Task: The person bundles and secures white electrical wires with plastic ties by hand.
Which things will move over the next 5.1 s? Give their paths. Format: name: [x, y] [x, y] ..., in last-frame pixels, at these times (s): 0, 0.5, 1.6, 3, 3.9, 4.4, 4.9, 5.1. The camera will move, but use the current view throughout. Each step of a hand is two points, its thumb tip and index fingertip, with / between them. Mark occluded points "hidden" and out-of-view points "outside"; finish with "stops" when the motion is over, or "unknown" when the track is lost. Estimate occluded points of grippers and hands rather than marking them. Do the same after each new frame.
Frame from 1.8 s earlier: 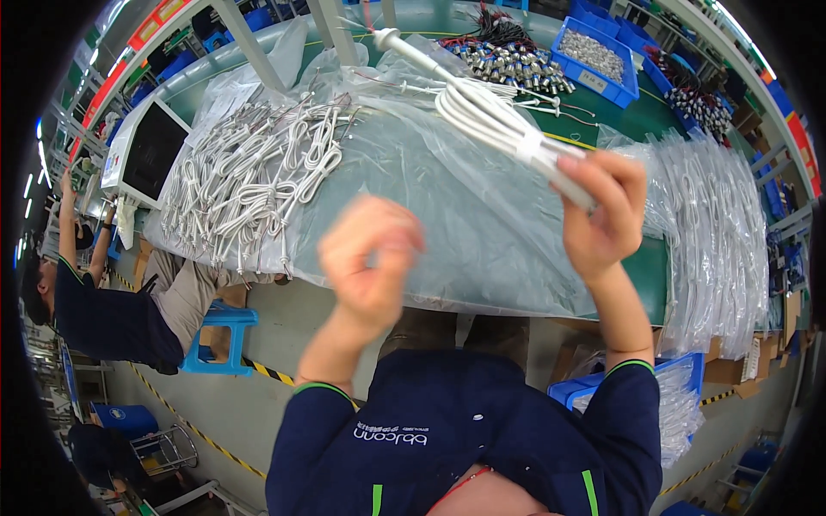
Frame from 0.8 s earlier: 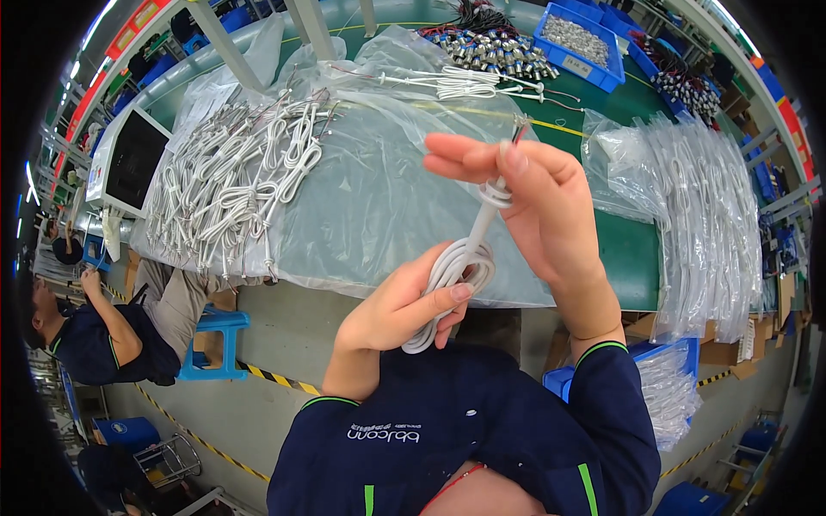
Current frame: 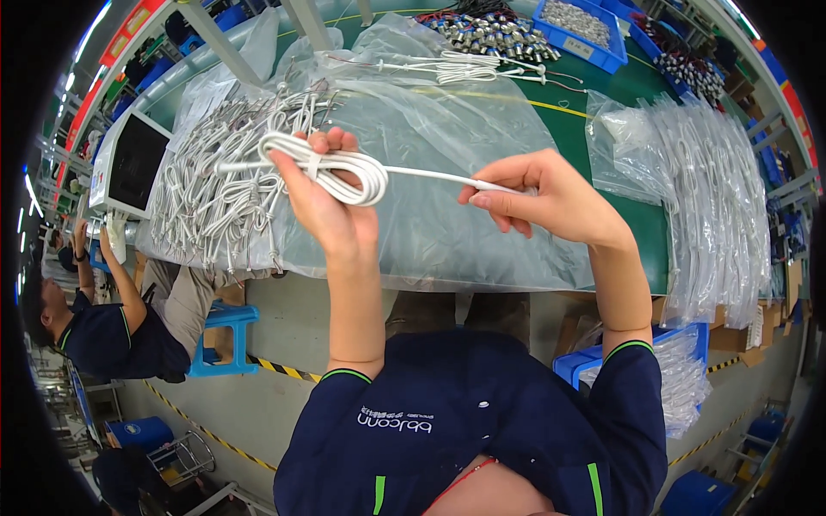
coiled white cable with tie: [323, 168] [440, 175] [488, 129] stops
coiled white cable with tie: [291, 158] [291, 158] [346, 169] [431, 181] [446, 164] [416, 172] [376, 202] [374, 211]
left hand: [266, 160]/[300, 139] [403, 146]/[406, 135] [362, 168]/[350, 136] [440, 200]/[425, 162] [448, 163]/[466, 148] [406, 150]/[443, 150] [413, 205]/[394, 164] [389, 194]/[381, 173]
right hand: [478, 202]/[466, 199] [432, 169]/[429, 166] [389, 110]/[370, 105] [464, 166]/[449, 134] [472, 118]/[490, 113] [472, 171]/[456, 140] [444, 196]/[428, 165] [449, 211]/[436, 178]

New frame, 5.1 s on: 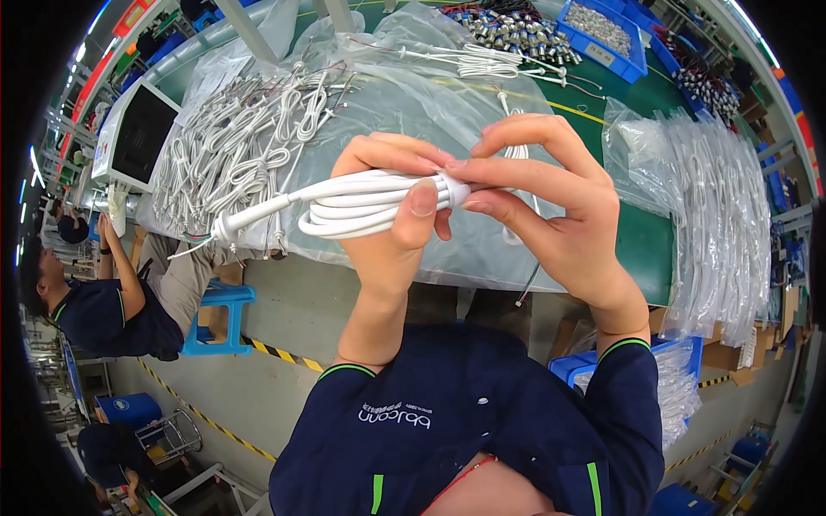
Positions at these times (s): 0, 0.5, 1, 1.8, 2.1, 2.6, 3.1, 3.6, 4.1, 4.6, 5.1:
coiled white cable with tie: [429, 193] [458, 185] [449, 190] [436, 174] [447, 172] [441, 176] [432, 182] [421, 175] [408, 187] [444, 167] [469, 169]
left hand: [428, 178]/[415, 156] [442, 150]/[434, 165] [448, 144]/[433, 170] [415, 146]/[419, 172] [430, 141]/[428, 166] [448, 144]/[435, 172] [417, 157]/[420, 179] [409, 154]/[410, 169] [404, 182]/[391, 170] [484, 187]/[452, 125] [472, 241]/[486, 178]
right hand: [481, 203]/[473, 168] [504, 196]/[507, 182] [496, 221]/[495, 237] [485, 239]/[496, 170] [468, 219]/[475, 201] [481, 171]/[486, 170] [457, 175]/[463, 160] [458, 187]/[458, 165] [445, 203]/[434, 165] [493, 186]/[488, 115] [518, 178]/[496, 136]

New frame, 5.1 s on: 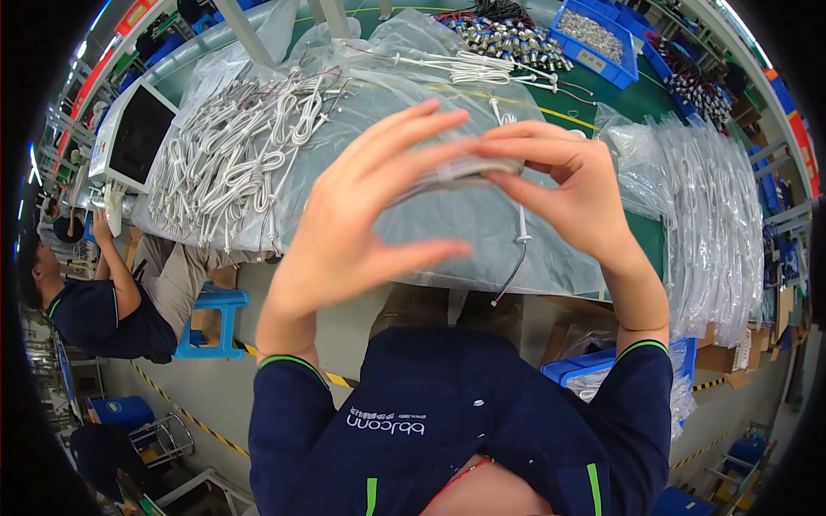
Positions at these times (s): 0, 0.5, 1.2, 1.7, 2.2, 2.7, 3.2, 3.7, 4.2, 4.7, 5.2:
coiled white cable with tie: [448, 173] [444, 205] [452, 200] [467, 171] [450, 179] [430, 160] [458, 154] [498, 162] [530, 170] [515, 176] [483, 179]
left hand: [453, 243]/[463, 180] [453, 222]/[439, 207] [456, 221]/[438, 199] [475, 188]/[471, 190] [460, 195]/[442, 162] [444, 167]/[456, 133] [453, 167]/[443, 115] [459, 166]/[429, 100] [484, 177]/[474, 136] [299, 155]/[353, 144] [375, 152]/[413, 105]
right hand: [497, 180]/[474, 139] [489, 214]/[476, 188] [533, 192]/[510, 158] [512, 178]/[510, 121] [510, 119]/[493, 126] [514, 130]/[503, 123] [515, 157]/[515, 126] [567, 189]/[581, 152] [585, 164]/[569, 139] [583, 177]/[560, 166] [536, 168]/[519, 165]

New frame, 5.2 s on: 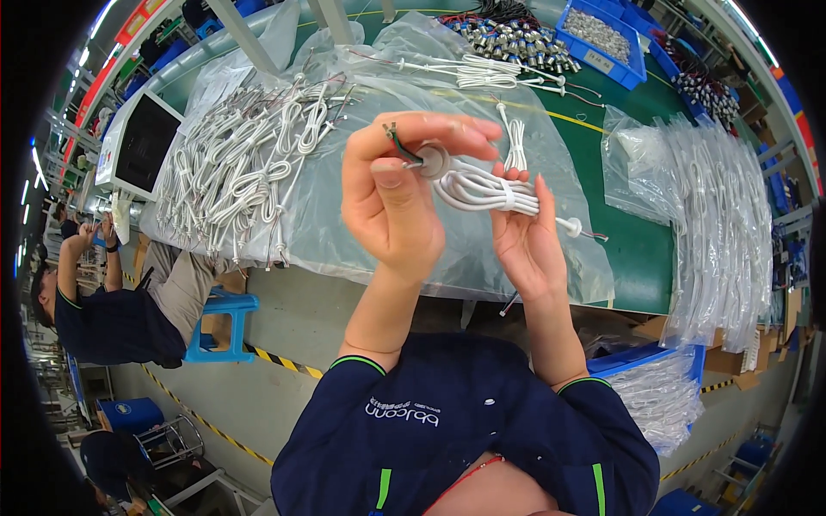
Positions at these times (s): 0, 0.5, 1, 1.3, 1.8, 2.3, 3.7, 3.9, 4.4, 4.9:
coiled white cable with tie: [497, 193] [481, 213] [480, 224] [500, 192] [537, 111] [532, 125] stops
coiled white cable with tie: [314, 128] [314, 128] [314, 128] [314, 128] [314, 128] [314, 128] [454, 181] [448, 186] [485, 174] [506, 184]
left hand: [389, 174]/[427, 123] [365, 122]/[390, 89] [317, 137]/[332, 114] [331, 167]/[337, 152] [344, 228]/[352, 223] [327, 154]/[315, 142] [394, 196]/[400, 161] [391, 203]/[398, 170] [478, 224]/[429, 142] [483, 202]/[458, 155]
right hand: [550, 179]/[534, 176] [535, 190]/[518, 183] [537, 193]/[518, 187] [542, 182]/[524, 165] [544, 155]/[521, 144] [565, 173]/[536, 142] [546, 143]/[501, 125] [535, 152]/[495, 125] [517, 169]/[543, 102] [532, 160]/[543, 132]

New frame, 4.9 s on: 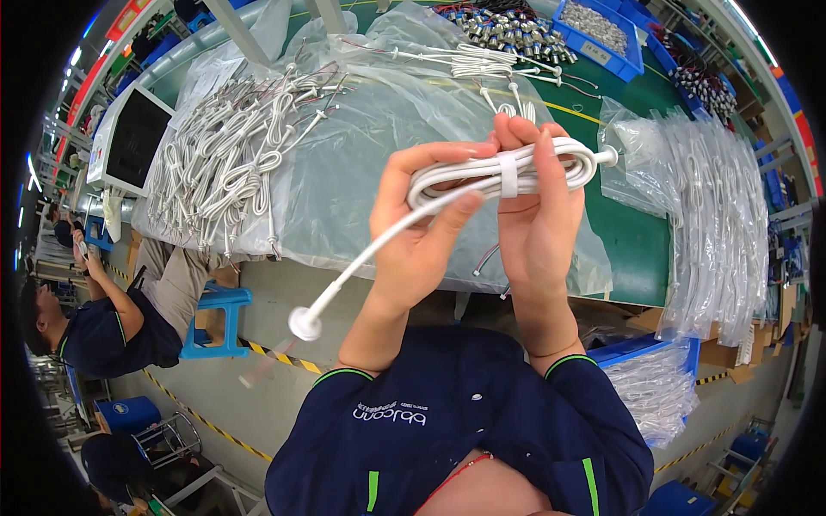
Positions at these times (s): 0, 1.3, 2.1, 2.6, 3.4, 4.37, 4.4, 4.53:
coiled white cable with tie: [506, 174] [467, 209] [439, 236] [565, 118] [538, 125] stops
coiled white cable with tie: hidden [275, 124] [275, 124] [275, 124] [275, 124] [448, 137] [454, 137] [467, 152]
left hand: [482, 193]/[456, 144] [465, 217]/[451, 180] [410, 217]/[435, 222] [463, 233]/[474, 218] [327, 118]/[312, 110] [362, 160]/[412, 138] [391, 186]/[420, 148] [436, 228]/[433, 168]
right hand: [534, 149]/[545, 121] [519, 170]/[524, 128] [594, 131]/[555, 111] [556, 110]/[548, 109] [540, 130]/[549, 124] [483, 99]/[416, 119] [491, 101]/[419, 117] [513, 128]/[427, 127]

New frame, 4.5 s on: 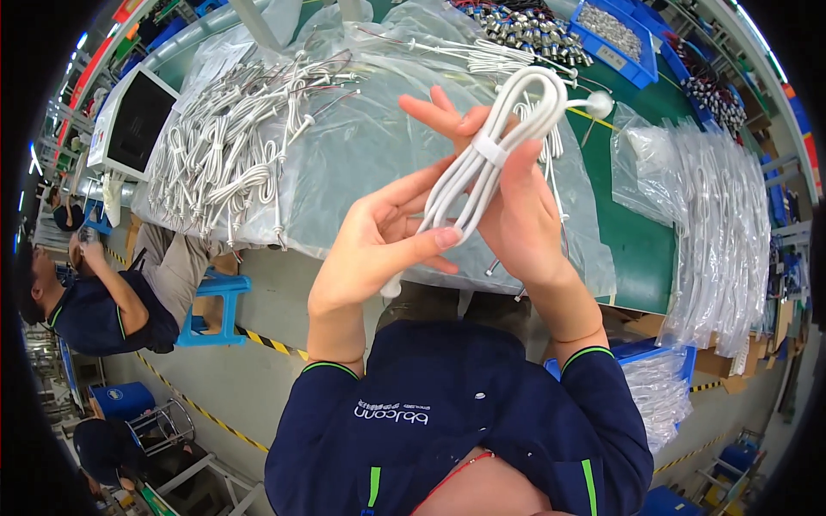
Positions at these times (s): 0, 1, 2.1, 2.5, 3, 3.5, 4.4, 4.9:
coiled white cable with tie: [489, 152] [430, 178] [454, 208] [470, 189] [475, 177] [484, 187] [483, 200] [436, 208]
left hand: [459, 229]/[455, 167] [438, 181]/[440, 172] [465, 191]/[457, 211] [469, 199]/[451, 199] [476, 201]/[462, 161] [498, 216]/[470, 163] [462, 198]/[437, 160] [373, 173]/[379, 154]
right hand: [548, 135]/[459, 126] [495, 159]/[511, 116] [481, 179]/[496, 190] [493, 185]/[499, 186] [503, 209]/[522, 204] [597, 189]/[590, 161] [519, 216]/[542, 210] [466, 236]/[480, 241]

